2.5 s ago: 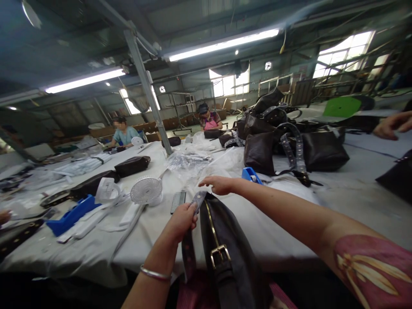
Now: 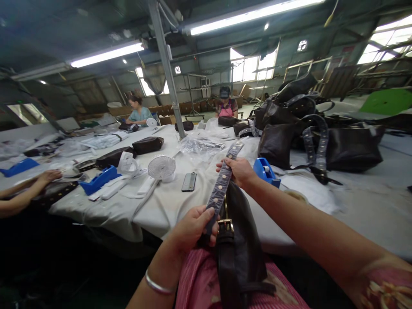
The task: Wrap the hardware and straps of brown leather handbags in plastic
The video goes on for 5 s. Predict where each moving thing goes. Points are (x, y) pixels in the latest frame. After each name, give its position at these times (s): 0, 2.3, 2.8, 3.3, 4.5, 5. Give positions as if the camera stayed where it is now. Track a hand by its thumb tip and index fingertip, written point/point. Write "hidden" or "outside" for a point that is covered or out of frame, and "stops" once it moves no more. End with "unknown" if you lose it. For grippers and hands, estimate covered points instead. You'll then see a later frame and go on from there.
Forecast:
brown leather handbag with studded strap: (238, 236) (233, 220) (235, 224) (236, 221) (240, 220) (233, 224)
left hand: (216, 208)/(218, 220) (208, 195)/(206, 193) (214, 217)/(210, 235) (201, 185)/(199, 202) (232, 134)/(223, 147) (211, 170)/(205, 168)
right hand: (225, 160)/(224, 160) (209, 161)/(210, 163) (214, 159)/(210, 162) unknown

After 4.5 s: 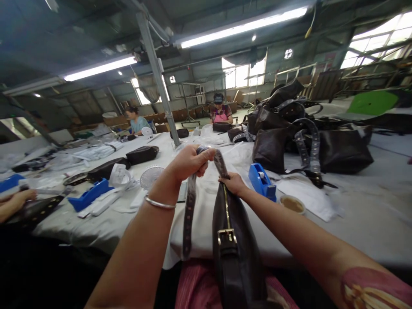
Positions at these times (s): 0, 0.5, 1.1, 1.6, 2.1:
brown leather handbag with studded strap: (233, 236) (229, 238) (230, 238) (237, 237) (249, 244)
left hand: (217, 148)/(210, 161) (203, 181)/(198, 179) (208, 222)/(210, 219) (237, 252)/(227, 234) outside
right hand: (220, 179)/(220, 180) (234, 175)/(235, 174) (247, 215)/(242, 210) outside/(243, 286) (249, 260)/(248, 259)

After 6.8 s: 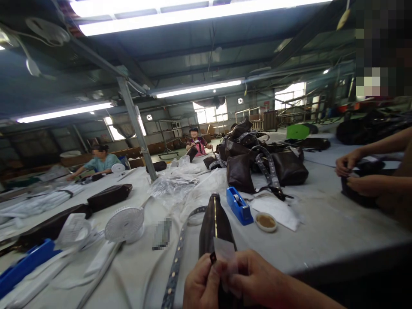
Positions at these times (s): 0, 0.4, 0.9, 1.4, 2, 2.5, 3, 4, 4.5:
brown leather handbag with studded strap: (216, 233) (214, 245) (208, 245) (207, 244) (209, 246) (208, 246) (212, 234) (211, 245) (212, 242)
small white wrapping paper: (225, 253) (232, 231) (228, 231) (226, 232) (227, 236) (222, 261) (220, 267) (216, 280) (218, 278)
right hand: (235, 287)/(237, 296) (228, 241)/(233, 248) (223, 237)/(230, 251) (220, 245)/(226, 260) (219, 257)/(220, 264) (221, 288)/(217, 297) (217, 288)/(211, 293) (221, 287)/(216, 277) (219, 279)/(221, 291)

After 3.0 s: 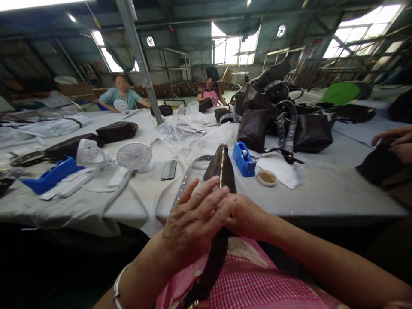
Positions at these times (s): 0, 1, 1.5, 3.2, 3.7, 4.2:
brown leather handbag with studded strap: (221, 176) (220, 184) (221, 182) (230, 184) (234, 183) (236, 186)
small white wrapping paper: (226, 202) (220, 210) (222, 209) (228, 208) (234, 207) (236, 200)
piece of clear tape: hidden hidden hidden hidden (259, 161) (246, 174)
left hand: (214, 212)/(229, 199) (222, 210)/(211, 211) (227, 207)/(216, 218) (232, 206)/(221, 215) (240, 204)/(225, 215) (243, 202)/(238, 214)
right hand: (220, 215)/(213, 217) (225, 215)/(221, 208) (223, 210)/(223, 217) (252, 151)/(253, 152) (254, 158)/(255, 159) (247, 174)/(249, 179)

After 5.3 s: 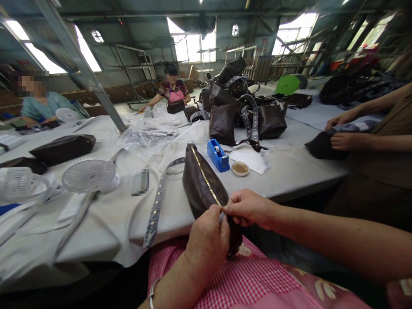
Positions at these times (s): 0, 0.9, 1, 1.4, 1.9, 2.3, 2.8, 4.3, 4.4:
brown leather handbag with studded strap: (206, 191) (208, 184) (209, 178) (212, 176) (203, 182) (202, 185) (203, 180) (206, 179) (207, 182)
small white wrapping paper: (222, 215) (222, 207) (222, 206) (223, 204) (217, 211) (211, 218) (211, 224) hidden hidden
left hand: (222, 216)/(225, 218) (223, 204)/(221, 216) (223, 202)/(220, 215) (223, 200)/(217, 214) (211, 212)/(210, 224) (207, 229)/(210, 236) (212, 235)/(215, 229) unknown
right hand: (224, 211)/(232, 215) (226, 214)/(219, 208) (227, 213)/(218, 206) (224, 212)/(219, 206) (216, 214)/(217, 214) (213, 207)/(204, 211) (212, 220)/(211, 229) (207, 214)/(204, 222) (209, 218)/(205, 225)

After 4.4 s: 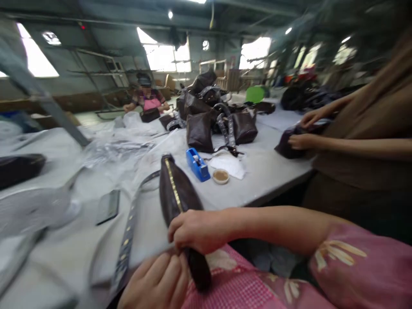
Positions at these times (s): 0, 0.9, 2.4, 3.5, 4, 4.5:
brown leather handbag with studded strap: (180, 202) (170, 207) (173, 212) (178, 203) (187, 193) (180, 204)
small white wrapping paper: hidden (180, 254) (179, 246) (168, 243) (166, 243) (163, 244)
right hand: (183, 245)/(178, 255) (177, 245)/(179, 255) (185, 238)/(185, 248) (177, 241)/(183, 241) (180, 240)/(188, 235) (177, 247)/(180, 242)

